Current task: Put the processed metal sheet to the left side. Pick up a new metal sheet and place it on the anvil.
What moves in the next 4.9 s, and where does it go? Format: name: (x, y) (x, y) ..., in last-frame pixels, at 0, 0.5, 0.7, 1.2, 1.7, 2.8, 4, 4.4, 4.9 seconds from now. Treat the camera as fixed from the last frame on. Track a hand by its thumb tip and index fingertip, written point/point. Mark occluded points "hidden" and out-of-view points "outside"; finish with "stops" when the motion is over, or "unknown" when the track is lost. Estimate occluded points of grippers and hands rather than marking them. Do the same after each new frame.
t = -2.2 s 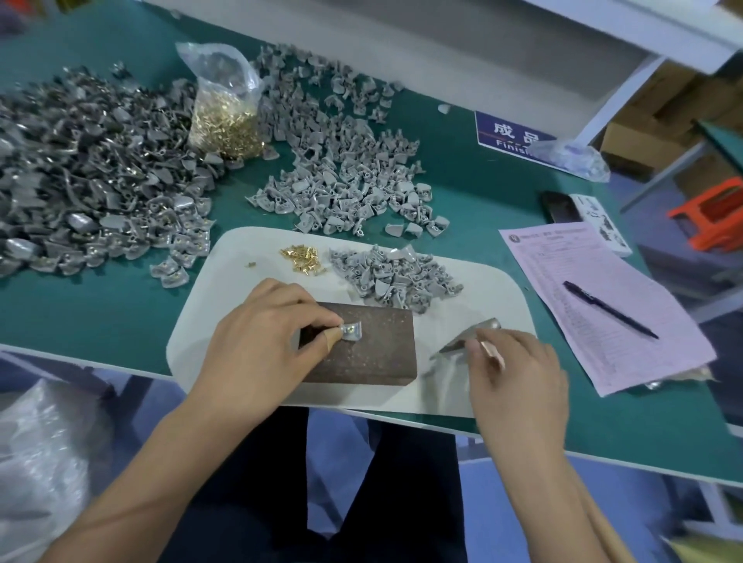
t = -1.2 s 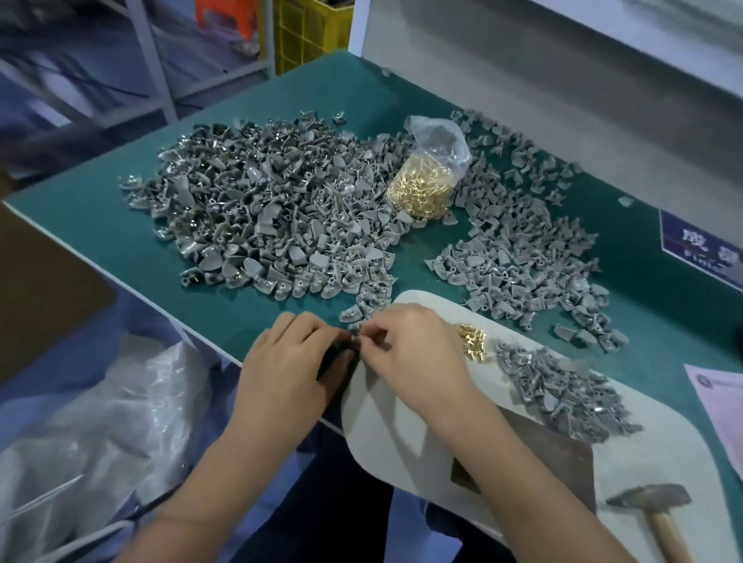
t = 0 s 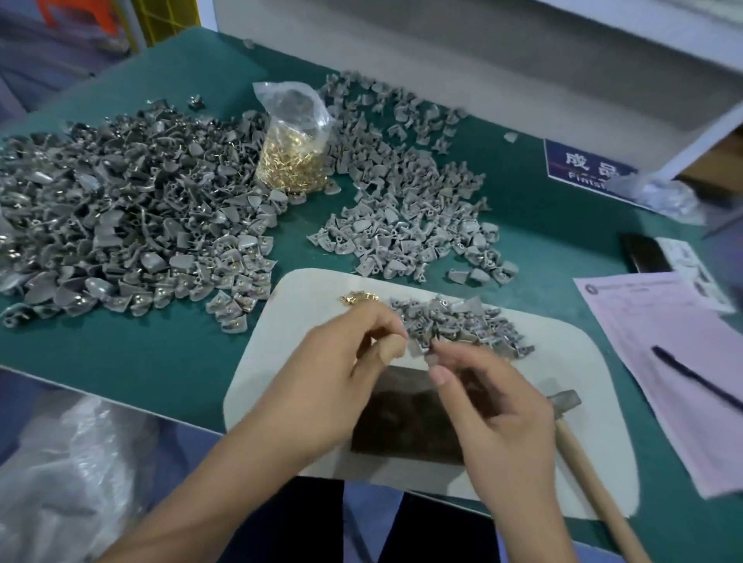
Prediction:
small grey metal piece: hidden hidden hidden (465, 359) (466, 352) (437, 424) (423, 423) (426, 424) (432, 424)
left hand: (399, 332)/(402, 339) (495, 396)/(485, 381) (522, 367)/(522, 376) (459, 364)/(490, 363) (510, 367)/(510, 364) (427, 433)/(427, 422) (416, 432)/(417, 416) (421, 430)/(423, 415) (420, 431)/(421, 422)
right hand: (438, 370)/(439, 349) (494, 414)/(490, 407) (542, 407)/(544, 405) (540, 404)/(540, 407) (536, 404)/(536, 408) (460, 436)/(461, 437) (431, 428)/(443, 443) (435, 428)/(437, 437) (470, 410)/(465, 403)

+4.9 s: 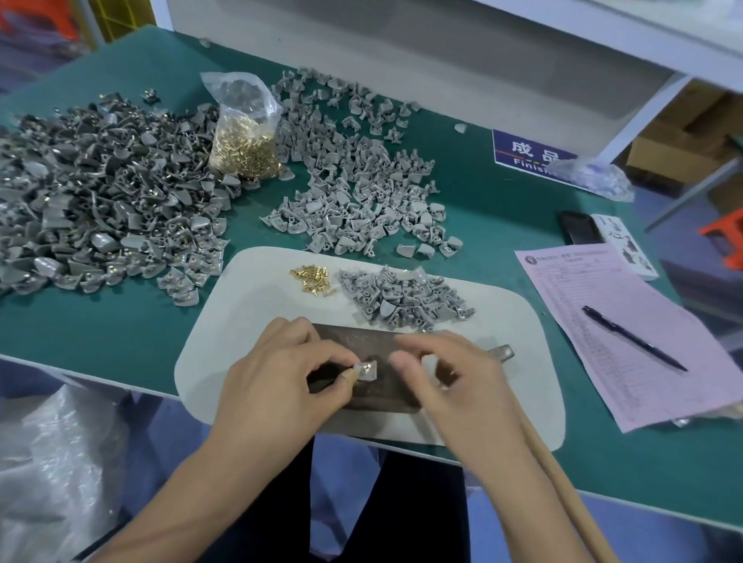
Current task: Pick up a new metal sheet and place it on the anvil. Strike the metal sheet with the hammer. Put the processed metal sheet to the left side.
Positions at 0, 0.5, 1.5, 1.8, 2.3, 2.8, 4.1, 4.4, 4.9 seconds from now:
hammer with wooden handle: (536, 441) (508, 370) (448, 335) (441, 340) (454, 332) (492, 382) (514, 432) stops
small grey metal piece: (367, 370) (372, 366) (374, 365) (373, 364) (371, 366) (378, 365) (179, 297) hidden hidden
left hand: (356, 377)/(356, 369) (362, 370)/(363, 365) (364, 365)/(367, 358) (363, 365)/(364, 360) (359, 366)/(359, 361) (366, 363)/(369, 362) (176, 317)/(172, 299) (239, 303)/(239, 294) (333, 288)/(332, 277)
right hand: (398, 353)/(395, 349) (507, 372)/(510, 371) (443, 345)/(434, 347) (436, 353)/(427, 359) (456, 342)/(444, 337) (483, 375)/(487, 369) (187, 292)/(185, 299) (274, 274)/(266, 276) (382, 305)/(374, 298)

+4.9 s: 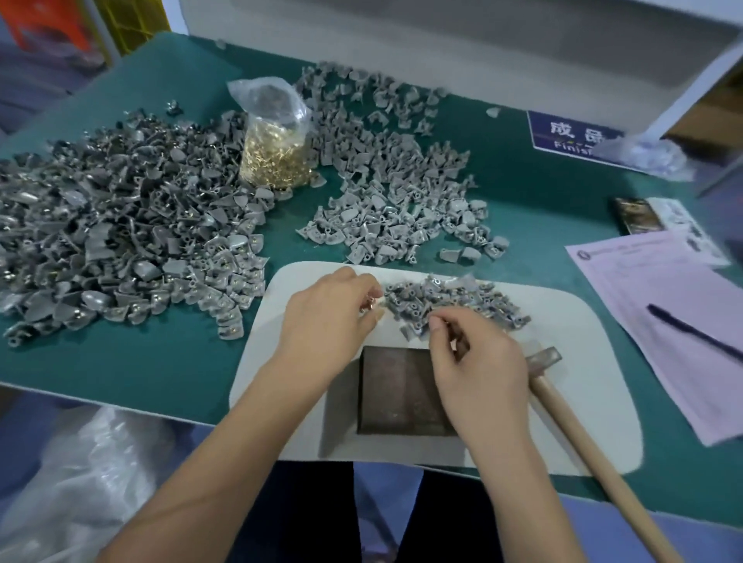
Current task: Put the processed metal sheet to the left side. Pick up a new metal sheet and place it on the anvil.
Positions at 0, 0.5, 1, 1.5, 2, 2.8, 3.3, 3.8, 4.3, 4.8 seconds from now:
small grey metal piece: hidden hidden hidden (431, 326) (446, 323) (456, 374) (452, 384) (456, 383) (446, 381) (447, 382)
left hand: (383, 304)/(380, 291) (416, 294)/(418, 303) (454, 321)/(452, 330) (427, 333)/(422, 329) (447, 337)/(462, 329) (443, 382)/(465, 360) (468, 419)/(443, 383) (452, 379)/(462, 373) (439, 388)/(449, 379) (426, 390)/(441, 397)
right hand: (440, 323)/(431, 316) (450, 320)/(449, 302) (523, 343)/(519, 338) (507, 354)/(508, 354) (509, 357)/(510, 360) (492, 356)/(491, 366) (491, 367)/(493, 369) (493, 369)/(492, 372) (455, 386)/(456, 388) (453, 369)/(438, 355)

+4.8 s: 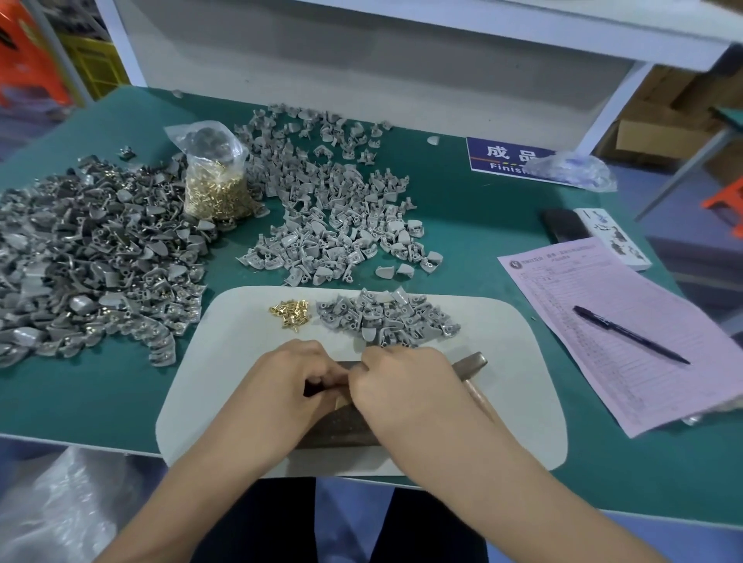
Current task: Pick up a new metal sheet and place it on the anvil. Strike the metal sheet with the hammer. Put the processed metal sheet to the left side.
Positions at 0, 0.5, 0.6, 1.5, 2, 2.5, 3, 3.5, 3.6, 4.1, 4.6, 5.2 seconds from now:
hammer with wooden handle: (478, 395) (478, 395) (478, 395) (408, 412) (404, 404) (411, 398) (418, 404) (424, 423) (438, 423) (481, 395) (510, 442) (510, 442)
small grey metal piece: (359, 389) (359, 389) (360, 391) (365, 392) (364, 390) (363, 388) (361, 385) (307, 360) (311, 363) (309, 357) (197, 357) (157, 346)
left hand: (345, 399)/(346, 402) (359, 395)/(366, 374) (358, 396)/(365, 378) (356, 394)/(361, 385) (355, 393)/(359, 381) (350, 389)/(356, 378) (345, 392)/(347, 382) (289, 372)/(293, 365) (291, 374)/(296, 366) (292, 371)/(296, 359) (178, 369)/(178, 360) (220, 347)/(221, 349)
right hand: (367, 376)/(358, 365) (359, 378)/(364, 382) (360, 379)/(363, 382) (432, 392)/(411, 373) (431, 387)/(418, 357) (426, 401)/(413, 369) (436, 411)/(423, 373) (392, 403)/(377, 367) (410, 410)/(395, 373) (486, 414)/(485, 386) (192, 367)/(190, 352) (259, 328)/(261, 318)

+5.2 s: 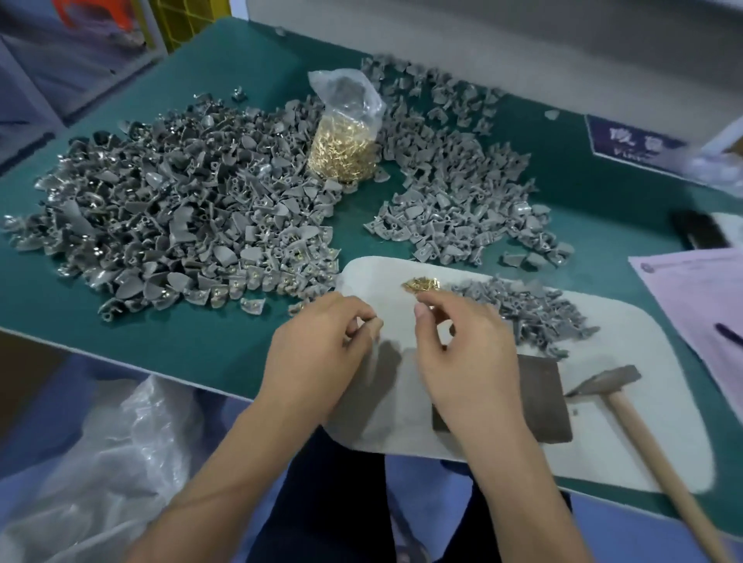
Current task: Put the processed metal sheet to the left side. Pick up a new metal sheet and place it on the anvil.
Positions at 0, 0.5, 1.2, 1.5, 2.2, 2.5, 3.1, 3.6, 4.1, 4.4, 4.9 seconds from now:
hammer with wooden handle: (644, 441) (644, 441) (644, 441) (644, 441) (644, 441) (644, 441) (644, 441) (644, 441) (644, 441) (644, 441) (657, 424)
small grey metal piece: hidden hidden hidden hidden (474, 299) (471, 299) (525, 389) (524, 388) (525, 391) (525, 393) (532, 392)
left hand: (374, 320)/(373, 321) (440, 303)/(446, 296) (494, 305)/(494, 308) (546, 335)/(552, 344) (472, 292)/(478, 283) (468, 296)/(469, 289) (519, 390)/(521, 377) (516, 392)/(518, 380) (521, 392)/(522, 378) (520, 391)/(522, 379) (529, 390)/(520, 377)
right hand: (424, 308)/(418, 296) (525, 306)/(503, 304) (526, 316)/(524, 308) (543, 348)/(555, 326) (593, 359)/(594, 357) (614, 365)/(605, 357) (538, 390)/(541, 390) (536, 382)/(530, 386) (536, 382)/(530, 386) (530, 386)/(520, 389) (568, 373)/(560, 381)

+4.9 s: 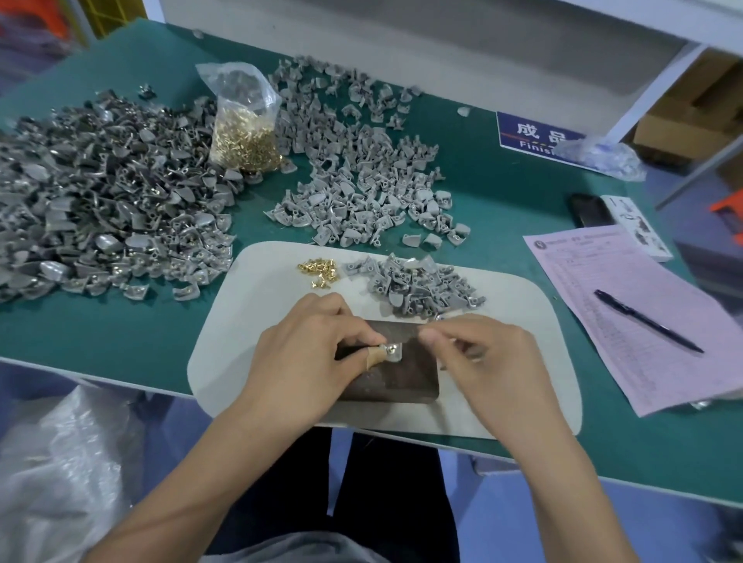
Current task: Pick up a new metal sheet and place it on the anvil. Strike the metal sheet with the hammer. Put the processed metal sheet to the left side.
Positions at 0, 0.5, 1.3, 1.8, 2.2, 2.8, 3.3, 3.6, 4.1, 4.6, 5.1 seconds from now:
hammer with wooden handle: (529, 386) (524, 354) (440, 346) (468, 339) (448, 347) (513, 346) (505, 365) (500, 376) stops
small grey metal piece: (392, 352) (391, 347) (392, 350) (392, 349) (392, 348) (391, 349) (384, 335) (275, 314) (187, 300) stops
left hand: (390, 351)/(384, 340) (380, 352)/(383, 346) (383, 348)/(386, 339) (383, 347)/(384, 341) (382, 346)/(382, 339) (382, 349)/(381, 342) (367, 339)/(372, 334) (259, 326)/(262, 314) (184, 319)/(171, 298) (257, 300)/(259, 297) (330, 281)/(336, 275)
right hand: (429, 333)/(420, 340) (536, 368)/(522, 384) (451, 358)/(444, 358) (483, 350)/(465, 342) (464, 359)/(451, 342) (519, 363)/(513, 334) (438, 332)/(436, 315) (277, 312)/(271, 297) (189, 295)/(190, 298) (301, 271)/(300, 276) (424, 278)/(410, 273)

